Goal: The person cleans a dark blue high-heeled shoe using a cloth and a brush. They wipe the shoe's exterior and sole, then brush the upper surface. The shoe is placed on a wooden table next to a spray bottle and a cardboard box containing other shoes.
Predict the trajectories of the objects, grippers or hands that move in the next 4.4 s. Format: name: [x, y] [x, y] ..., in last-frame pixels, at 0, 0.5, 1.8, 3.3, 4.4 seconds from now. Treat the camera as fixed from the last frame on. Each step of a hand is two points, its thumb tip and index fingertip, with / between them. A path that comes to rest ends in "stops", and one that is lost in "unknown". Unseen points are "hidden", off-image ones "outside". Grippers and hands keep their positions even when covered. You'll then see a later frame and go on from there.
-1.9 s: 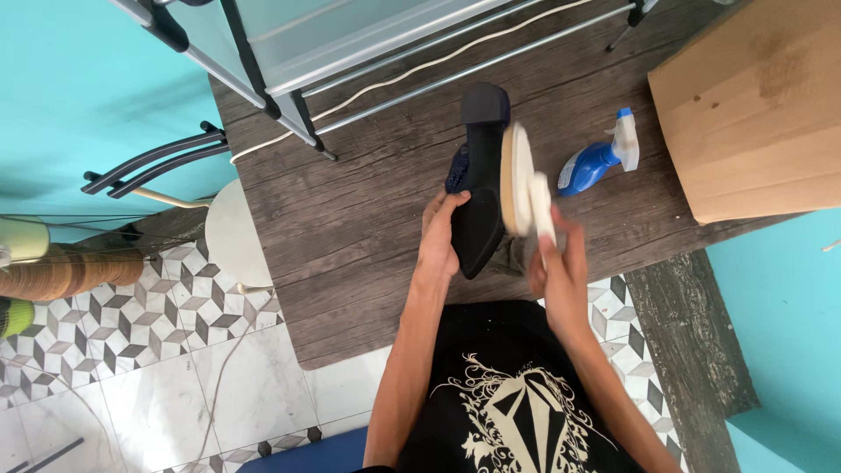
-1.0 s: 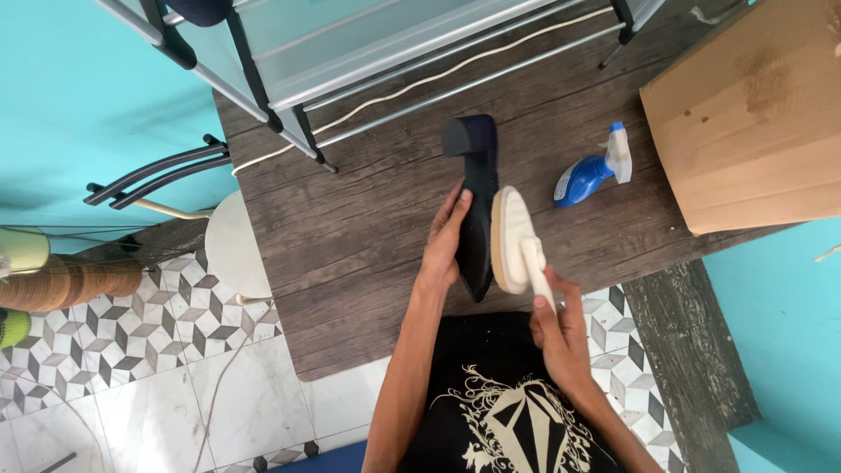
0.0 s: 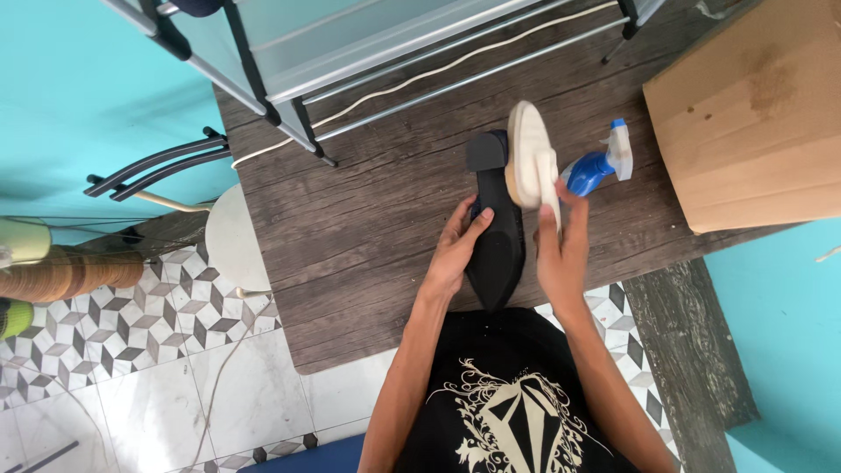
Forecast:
dark blue high-heeled shoe: [497, 219] [466, 195] [482, 211] [466, 177] [490, 202]
white sponge brush with handle: [535, 164] [504, 240] [505, 191] [505, 208] [523, 169]
left hand: [488, 210]/[484, 194] [450, 183]/[465, 175] [457, 171]/[473, 158] [458, 151]/[458, 150] [478, 167]/[480, 168]
right hand: [544, 208]/[554, 187] [515, 283]/[521, 253] [522, 225]/[524, 202] [526, 262]/[530, 232] [549, 218]/[552, 193]

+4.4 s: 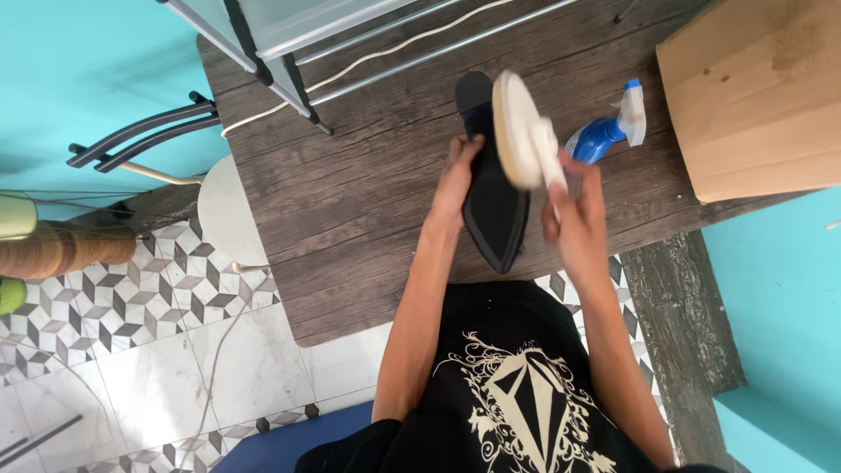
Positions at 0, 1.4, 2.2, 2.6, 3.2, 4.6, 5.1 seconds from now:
dark blue high-heeled shoe: [491, 173] [494, 181] [514, 209] [521, 214] [538, 220] [554, 172] [536, 138]
white sponge brush with handle: [527, 138] [526, 182] [555, 118] [569, 120] [592, 137] [608, 139] [604, 134]
left hand: [479, 136]/[482, 138] [479, 144]/[476, 114] [506, 158]/[502, 127] [518, 157]/[512, 127] [544, 159]/[534, 133] [587, 201]/[550, 154] [563, 168]/[533, 122]
right hand: [554, 190]/[557, 164] [549, 234]/[554, 211] [561, 181]/[574, 154] [577, 177]/[590, 150] [601, 193]/[610, 167] [658, 168]/[640, 149] [652, 165]/[635, 142]

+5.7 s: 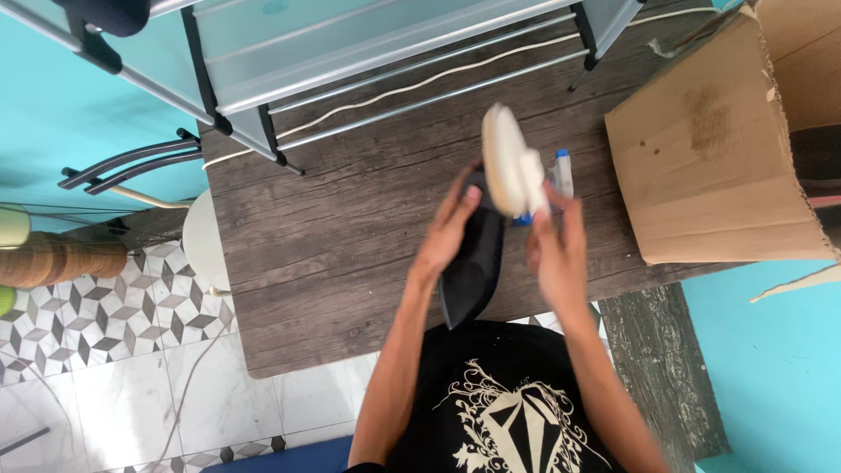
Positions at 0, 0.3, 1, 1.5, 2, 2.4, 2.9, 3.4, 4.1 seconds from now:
dark blue high-heeled shoe: [477, 247] [478, 241] [487, 249] [500, 259] [504, 264] [483, 238] [508, 226] [506, 215] [504, 203]
white sponge brush with handle: [514, 167] [511, 186] [520, 189] [522, 170] [522, 146] [531, 225] [505, 187] [490, 176] [475, 169]
left hand: [475, 188]/[478, 163] [458, 172]/[460, 163] [470, 172]/[476, 150] [477, 186]/[486, 165] [482, 190]/[481, 171] [441, 184]/[434, 184] [461, 200]/[449, 212] [444, 206]/[436, 206] [450, 207]/[437, 210]
right hand: [538, 210]/[541, 190] [531, 237]/[536, 214] [525, 247]/[539, 216] [525, 228]/[540, 195] [527, 203]/[541, 172] [540, 269]/[550, 242] [514, 226]/[520, 196] [493, 219]/[502, 188] [508, 207]/[503, 215]

